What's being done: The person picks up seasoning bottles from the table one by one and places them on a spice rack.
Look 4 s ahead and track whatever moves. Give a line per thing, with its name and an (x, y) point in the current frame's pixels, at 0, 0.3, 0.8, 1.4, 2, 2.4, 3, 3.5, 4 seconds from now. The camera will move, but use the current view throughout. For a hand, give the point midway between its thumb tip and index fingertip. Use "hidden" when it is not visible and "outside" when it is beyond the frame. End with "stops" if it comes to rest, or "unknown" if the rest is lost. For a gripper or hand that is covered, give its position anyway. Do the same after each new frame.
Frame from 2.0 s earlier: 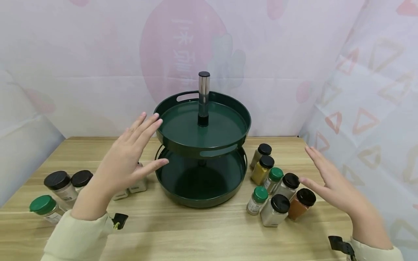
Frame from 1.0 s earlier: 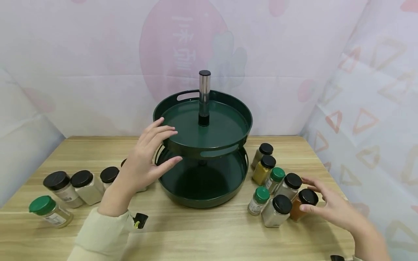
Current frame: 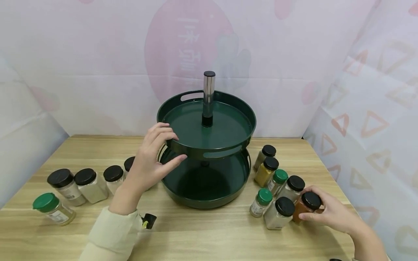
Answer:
black-lidded jar of red spice: (306, 207) (307, 206) (308, 207) (312, 202) (320, 193) (328, 180) (313, 158) (297, 142) (286, 124)
right hand: (293, 204) (293, 205) (294, 204) (299, 199) (309, 191) (319, 179) (305, 157) (289, 141) (278, 123)

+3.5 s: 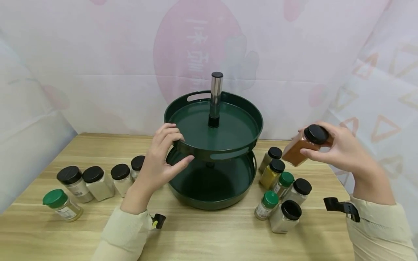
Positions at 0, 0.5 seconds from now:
black-lidded jar of red spice: (304, 145) (294, 126)
right hand: (296, 144) (286, 125)

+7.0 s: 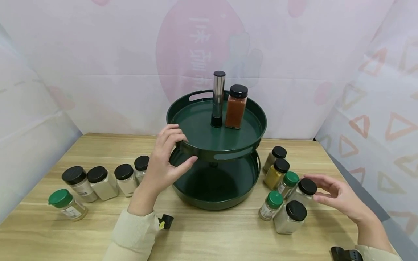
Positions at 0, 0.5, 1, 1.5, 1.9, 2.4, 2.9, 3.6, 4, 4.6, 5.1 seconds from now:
black-lidded jar of white seasoning: (302, 194) (302, 194) (302, 194) (303, 193) (303, 194) (310, 186) (314, 180) (316, 166) (319, 155) (312, 133) (303, 114)
right hand: (303, 186) (297, 191) (296, 194) (297, 192) (298, 192) (305, 183) (309, 175) (312, 165) (315, 153) (309, 132) (300, 111)

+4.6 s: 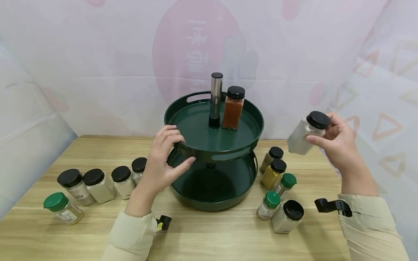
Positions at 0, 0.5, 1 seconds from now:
black-lidded jar of white seasoning: (308, 133) (300, 114) (283, 100)
right hand: (305, 132) (296, 112) (280, 97)

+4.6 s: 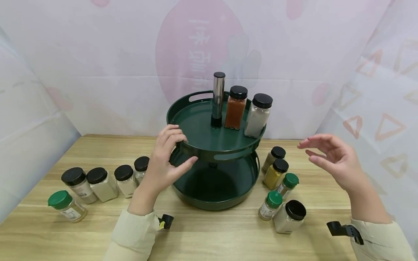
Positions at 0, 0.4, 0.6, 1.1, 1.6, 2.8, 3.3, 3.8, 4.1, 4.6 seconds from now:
black-lidded jar of beige powder: (289, 217) (289, 217) (289, 217) (289, 217) (289, 217) (289, 216) (289, 217) (294, 214) (298, 210) (303, 200)
right hand: (302, 150) (300, 175) (296, 185) (290, 200) (286, 209) (280, 215) (280, 216) (284, 213) (287, 209) (292, 201)

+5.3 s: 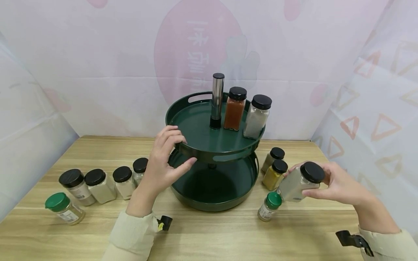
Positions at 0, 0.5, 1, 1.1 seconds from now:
black-lidded jar of beige powder: (301, 182) (296, 166) (289, 148) (287, 145)
right hand: (290, 181) (286, 166) (277, 147) (275, 145)

